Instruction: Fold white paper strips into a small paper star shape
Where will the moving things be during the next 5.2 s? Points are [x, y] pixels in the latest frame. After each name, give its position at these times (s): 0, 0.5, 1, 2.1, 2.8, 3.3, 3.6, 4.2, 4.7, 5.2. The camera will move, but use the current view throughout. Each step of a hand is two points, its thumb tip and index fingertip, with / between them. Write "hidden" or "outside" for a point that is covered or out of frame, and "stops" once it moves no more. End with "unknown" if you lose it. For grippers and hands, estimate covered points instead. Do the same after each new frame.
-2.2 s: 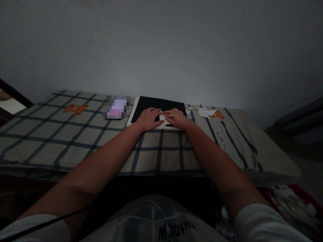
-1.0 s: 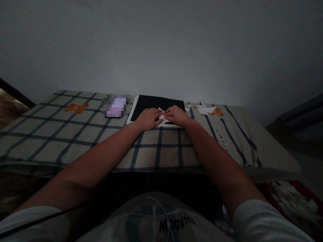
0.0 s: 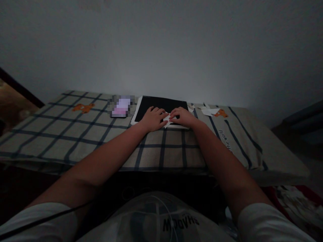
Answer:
white folded paper: [167, 119] [167, 119] [167, 119] [166, 118] [168, 118] [168, 118] [169, 119] [170, 111] [165, 102] [168, 107]
left hand: [168, 122]/[169, 115] [167, 122]/[169, 115] [168, 122]/[169, 115] [168, 123]/[167, 112] [168, 123]/[167, 111] [168, 124]/[169, 116] [169, 124]/[169, 116] [169, 122]/[170, 115] [163, 102]/[167, 107] [163, 108]/[164, 107]
right hand: [170, 121]/[169, 121] [169, 121]/[168, 120] [169, 121]/[168, 121] [170, 121]/[168, 120] [170, 120]/[168, 112] [171, 118]/[169, 113] [171, 119]/[169, 113] [175, 109]/[173, 98] [167, 111]/[160, 110] [173, 104]/[173, 95]

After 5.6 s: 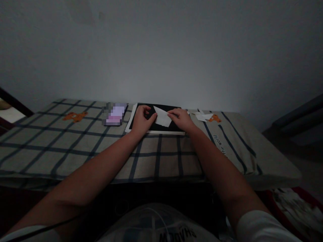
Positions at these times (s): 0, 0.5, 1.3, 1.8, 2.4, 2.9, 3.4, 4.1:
white folded paper: [163, 117] [161, 118] [158, 117] [159, 118] [159, 120] [159, 120] [161, 123] [162, 124]
left hand: [155, 114]/[151, 109] [159, 118]/[160, 116] [154, 118]/[156, 115] [154, 120]/[157, 115] [155, 120]/[158, 116] [157, 121]/[159, 118] [158, 124]/[162, 119] [161, 122]/[162, 120]
right hand: [168, 115]/[165, 115] [166, 116]/[163, 112] [166, 120]/[163, 118] [166, 122]/[163, 120] [166, 121]/[162, 119] [164, 121]/[162, 120] [165, 118]/[165, 120] [166, 117]/[167, 121]

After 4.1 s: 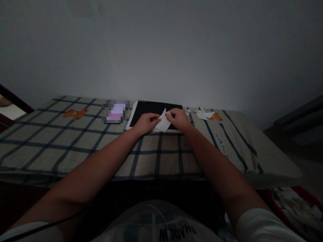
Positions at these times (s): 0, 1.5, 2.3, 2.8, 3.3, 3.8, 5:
white folded paper: [163, 122] [161, 125] [159, 114] [164, 116] stops
left hand: [161, 120]/[162, 118] [160, 120]/[161, 121] [155, 115]/[152, 110] [158, 117]/[160, 116] [162, 128]/[164, 121] [164, 136]/[167, 124] [167, 137]/[168, 123]
right hand: [166, 115]/[168, 119] [164, 119]/[162, 118] [165, 115]/[167, 109] [170, 116]/[168, 110] [171, 117]/[169, 111] [171, 116]/[171, 117] [169, 119]/[168, 117]

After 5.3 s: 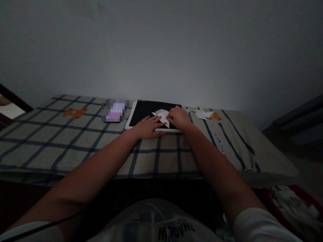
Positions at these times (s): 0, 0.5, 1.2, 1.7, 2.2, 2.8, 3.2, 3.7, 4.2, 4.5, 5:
left hand: [164, 135]/[166, 123] [165, 137]/[167, 122] [165, 134]/[164, 121] [165, 135]/[163, 119] [165, 136]/[164, 121] [165, 135]/[164, 121] [165, 136]/[163, 120] [165, 135]/[163, 121] [164, 134]/[164, 120] [163, 134]/[163, 120] [161, 124]/[160, 119]
right hand: [168, 117]/[168, 119] [166, 119]/[168, 120] [168, 122]/[168, 124] [168, 123]/[168, 125] [166, 124]/[168, 124] [164, 122]/[166, 121] [165, 114]/[164, 116] [166, 116]/[161, 114] [163, 120]/[158, 116] stops

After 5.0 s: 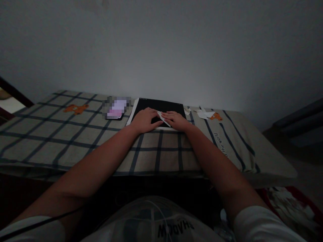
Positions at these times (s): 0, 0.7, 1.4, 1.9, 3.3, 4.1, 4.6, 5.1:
white folded paper: [162, 117] [163, 121] [163, 124] [162, 122] [164, 117] [166, 118] [165, 118] [160, 117]
left hand: [163, 122]/[162, 117] [159, 118]/[159, 114] [158, 117]/[157, 118] [157, 116]/[159, 115] [163, 128]/[162, 116] [169, 129]/[166, 117] [167, 124]/[162, 120] [164, 120]/[159, 120]
right hand: [165, 120]/[159, 115] [166, 119]/[163, 116] [162, 121]/[160, 122] [163, 122]/[161, 121] [168, 119]/[167, 116] [169, 118]/[167, 120] [169, 118]/[165, 116] [164, 121]/[163, 123]

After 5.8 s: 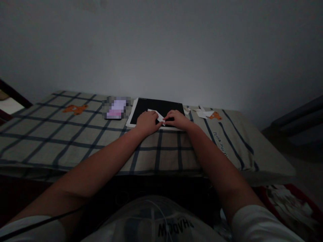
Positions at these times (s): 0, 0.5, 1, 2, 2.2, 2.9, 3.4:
left hand: [163, 122]/[157, 119] [163, 123]/[159, 119] [162, 125]/[166, 122] [164, 124]/[166, 120] [165, 125]/[165, 119] [165, 127]/[164, 119] [166, 130]/[166, 119]
right hand: [164, 124]/[163, 120] [164, 121]/[164, 123] [166, 121]/[164, 120] [167, 118]/[164, 119] stops

